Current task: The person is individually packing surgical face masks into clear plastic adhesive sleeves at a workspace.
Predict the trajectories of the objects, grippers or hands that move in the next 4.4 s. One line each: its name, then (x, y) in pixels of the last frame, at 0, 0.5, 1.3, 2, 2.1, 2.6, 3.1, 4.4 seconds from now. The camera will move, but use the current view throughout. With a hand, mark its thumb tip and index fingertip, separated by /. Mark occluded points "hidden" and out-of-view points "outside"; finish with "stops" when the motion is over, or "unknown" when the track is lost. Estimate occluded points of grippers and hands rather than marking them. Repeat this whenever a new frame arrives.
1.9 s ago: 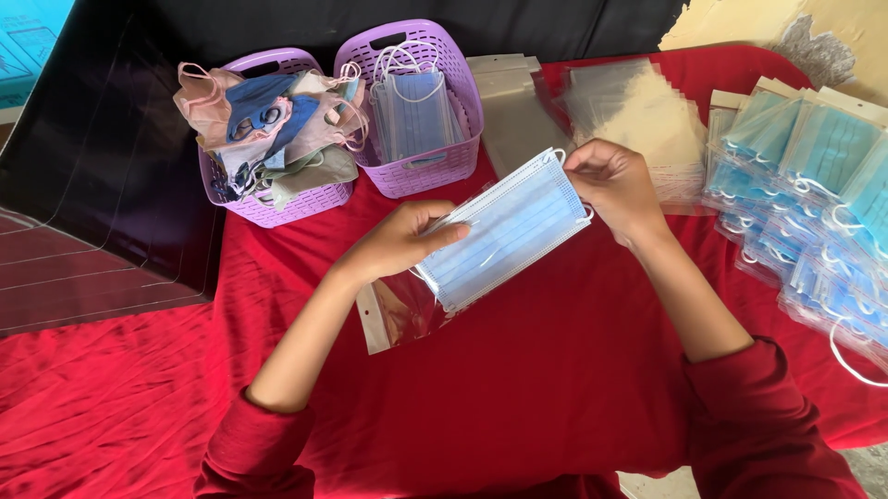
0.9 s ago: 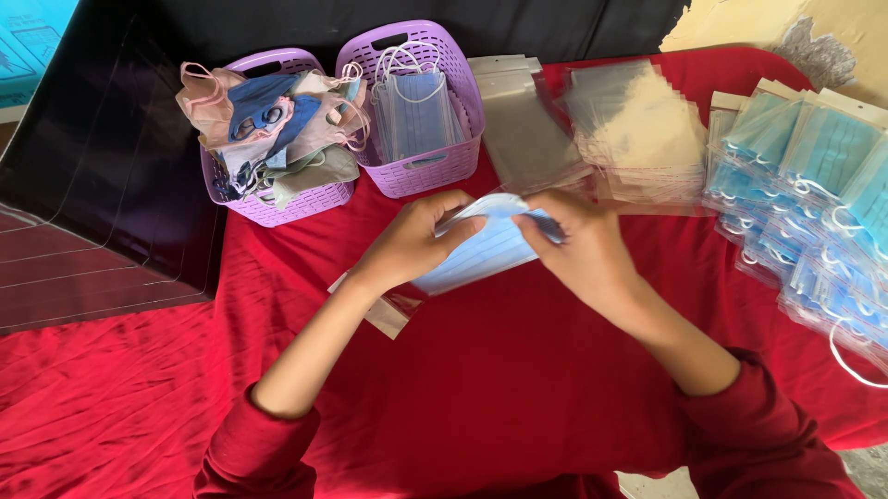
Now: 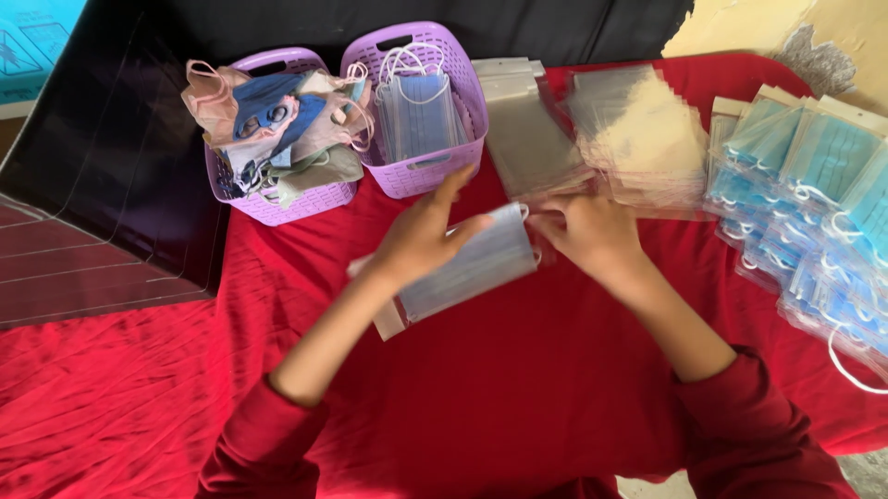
blue surgical mask: (469, 263) (457, 256) (572, 206) (887, 183) (868, 168) stops
clear plastic sleeve with white header: (451, 270) (448, 260) (558, 197) (887, 177) (872, 161) stops
blue surgical mask: (423, 118) (423, 118) (423, 118) (423, 118) (423, 118) (423, 118) (430, 111) (566, 332)
left hand: (487, 221)/(474, 164) (466, 278)/(444, 234) (472, 293)/(464, 233) (471, 289)/(460, 231) (467, 285)/(453, 230) (413, 178)/(424, 152) (402, 132)/(399, 127) (531, 229)/(529, 215)
right hand: (533, 220)/(541, 211) (467, 276)/(458, 236) (601, 189)/(592, 159) (826, 146)/(826, 132) (696, 171)/(696, 136) (519, 286)/(505, 248) (522, 284)/(507, 247) (561, 209)/(567, 203)

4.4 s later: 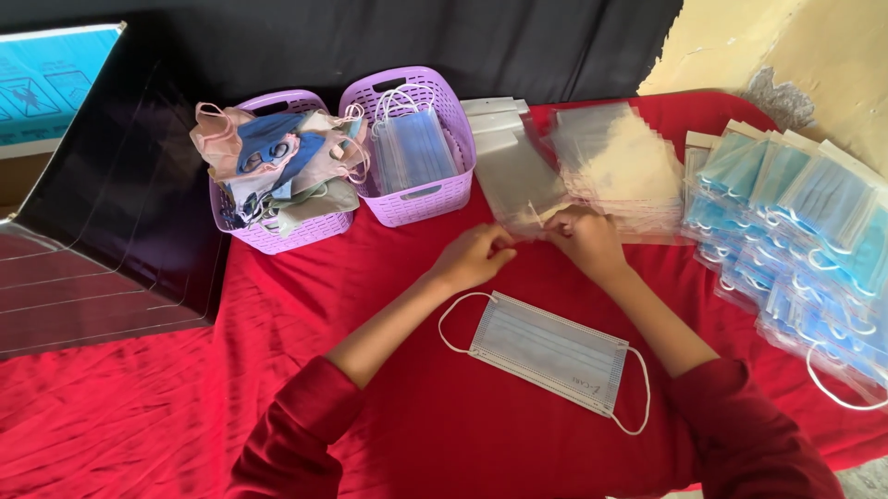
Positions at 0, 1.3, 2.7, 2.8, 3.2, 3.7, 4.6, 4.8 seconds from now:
blue surgical mask: (548, 353) (548, 353) (532, 348) (533, 349) (572, 293) (611, 269) (556, 303) (556, 307)
clear plastic sleeve with white header: (516, 173) (439, 318) (425, 351) (426, 353) (432, 330) (437, 328) (431, 337) (429, 333)
left hand: (514, 256)/(512, 243) (491, 290)/(495, 265) (469, 315)/(480, 309) (473, 318)/(484, 310) (469, 292)/(475, 283) (473, 294)/(475, 293) (490, 287)/(486, 289) (496, 293)/(499, 288)
right hand: (543, 236)/(549, 231) (509, 325)/(514, 329) (493, 300)/(500, 295) (493, 302)/(499, 295) (549, 246)/(550, 229) (593, 215)/(596, 206) (520, 270)/(520, 259) (519, 279)/(513, 259)

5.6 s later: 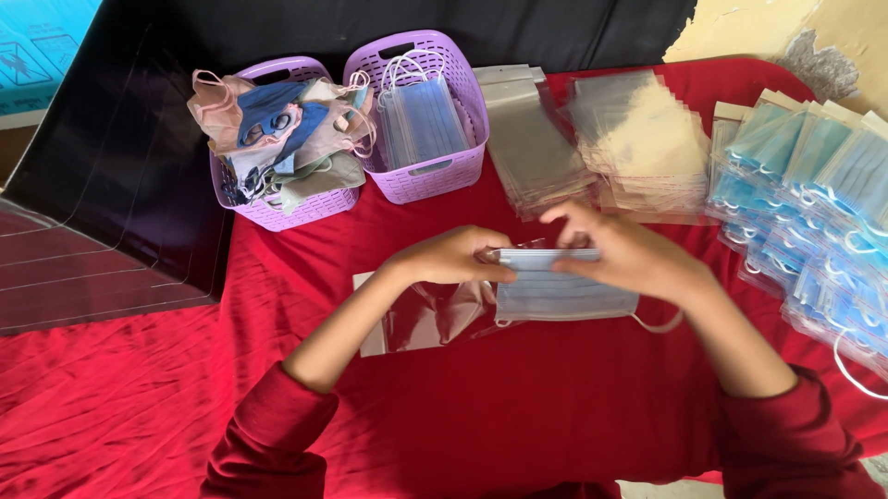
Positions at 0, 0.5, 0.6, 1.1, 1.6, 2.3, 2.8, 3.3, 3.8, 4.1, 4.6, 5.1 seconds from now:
blue surgical mask: (565, 286) (529, 247) (524, 238) (530, 236) (501, 267) (473, 272) (452, 292) (447, 290) (454, 277) (461, 278) (541, 233) outside
clear plastic sleeve with white header: (447, 302) (445, 288) (438, 283) (433, 285) (449, 285) (454, 281) (433, 298) (435, 294) (445, 280) (448, 280) (528, 230) outside
left hand: (515, 281)/(513, 271) (500, 254)/(496, 248) (489, 245)/(488, 241) (491, 247)/(491, 239) (509, 247)/(511, 226) (522, 242)/(524, 211) (517, 257)/(517, 225) (507, 252)/(509, 232) (487, 275)/(471, 234) (486, 287)/(468, 243) (488, 303)/(483, 250) (481, 287)/(476, 246)
right hand: (556, 271)/(547, 221) (591, 191)/(578, 169) (588, 185)/(585, 159) (568, 207)/(575, 186) (545, 233)/(546, 219) (528, 240)/(528, 231) (506, 252)/(499, 254) (505, 264)/(497, 262) (491, 267)/(480, 231) (486, 285)/(476, 244) (584, 209)/(578, 209) outside

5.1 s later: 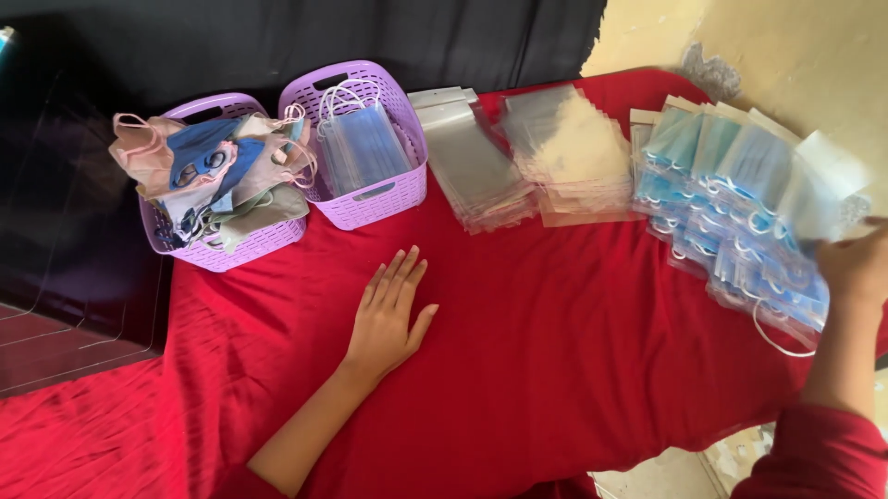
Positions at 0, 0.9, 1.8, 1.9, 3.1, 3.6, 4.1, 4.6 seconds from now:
clear plastic sleeve with white header: (817, 191) (799, 187) (799, 187) (799, 187) hidden hidden hidden hidden
blue surgical mask: (364, 146) (364, 146) (363, 140) (366, 142) (502, 351) stops
clear plastic sleeve with white header: hidden (471, 157) (471, 157) (471, 157) (477, 163) (441, 247) (404, 304) (345, 370)
left hand: (434, 304)/(424, 264) (350, 184)/(349, 163) (339, 160)/(333, 148) (338, 148)/(337, 140) (463, 300)/(455, 279) (460, 250)/(474, 246) (416, 299)/(419, 314) (373, 325)/(395, 329)
right hand: (806, 242)/(867, 222) (460, 308)/(440, 270) (461, 304)/(441, 267) (462, 303)/(445, 270) (513, 212)/(511, 209) (444, 312)/(435, 305) (452, 281)/(432, 267) (409, 333)/(392, 304)

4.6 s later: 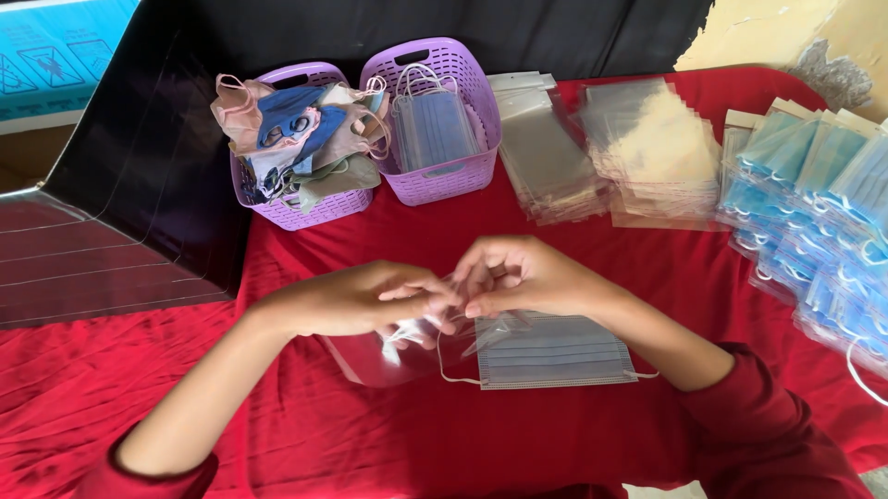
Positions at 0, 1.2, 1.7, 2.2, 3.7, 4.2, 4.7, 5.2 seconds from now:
blue surgical mask: (555, 351) (563, 362) (548, 345) (569, 318) (577, 323) (576, 327) (553, 317) (534, 316)
clear plastic sleeve with white header: (409, 337) (398, 380) (461, 358) (446, 351) (440, 363) (441, 360) (452, 358) (452, 354)
left hand: (440, 299)/(456, 307) (428, 366)/(429, 352) (487, 343)/(488, 328) (478, 312)/(477, 303) (497, 335)/(499, 321) (498, 341)/(506, 316) (498, 303)/(497, 309) (498, 299)/(499, 306)
right hand: (468, 313)/(455, 283) (501, 339)/(486, 316) (498, 314)/(501, 308) (521, 275)/(513, 269) (523, 301)/(522, 272) (518, 314)/(520, 280) (515, 303)/(499, 270) (520, 279)/(503, 257)

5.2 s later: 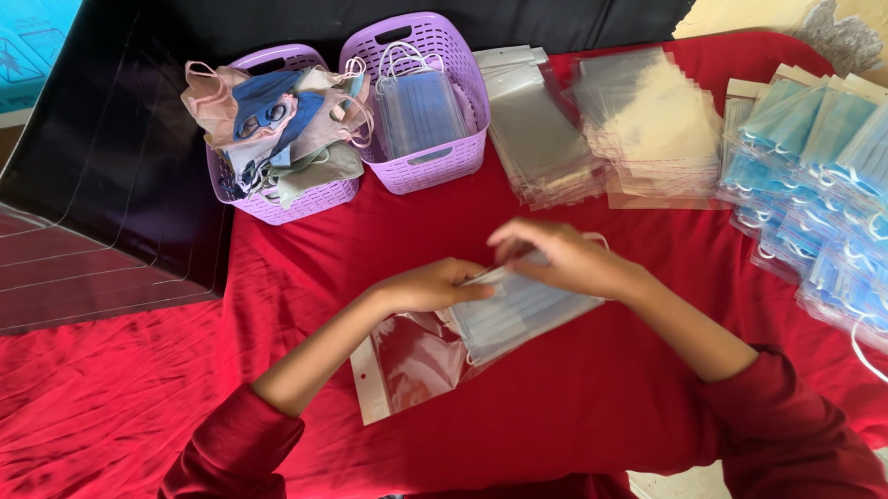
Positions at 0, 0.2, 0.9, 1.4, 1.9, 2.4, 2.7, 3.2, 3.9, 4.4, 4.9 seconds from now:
blue surgical mask: (527, 305) (513, 269) (500, 271) (485, 283) (459, 301) (463, 288) (471, 261) (466, 270) (663, 129) outside outside
clear plastic sleeve with white header: (444, 347) (437, 334) (448, 321) (451, 317) (442, 314) (447, 298) (457, 264) (455, 273) (646, 117) outside outside
left hand: (491, 287)/(493, 294) (481, 265)/(490, 271) (481, 260)/(491, 261) (483, 256)/(494, 252) (488, 244)/(499, 233) (496, 244)/(489, 203) (474, 270)/(461, 229) (480, 287)/(469, 237) (479, 288)/(475, 231) (488, 282)/(480, 226) (487, 281)/(475, 225)
right hand: (512, 267)/(493, 244) (568, 196)/(548, 184) (536, 236)/(532, 218) (527, 245)/(521, 236) (510, 252)/(503, 238) (514, 244)/(505, 262) (518, 233)/(532, 239) (484, 280)/(476, 236) (747, 155)/(718, 115) outside (655, 162)/(659, 114)

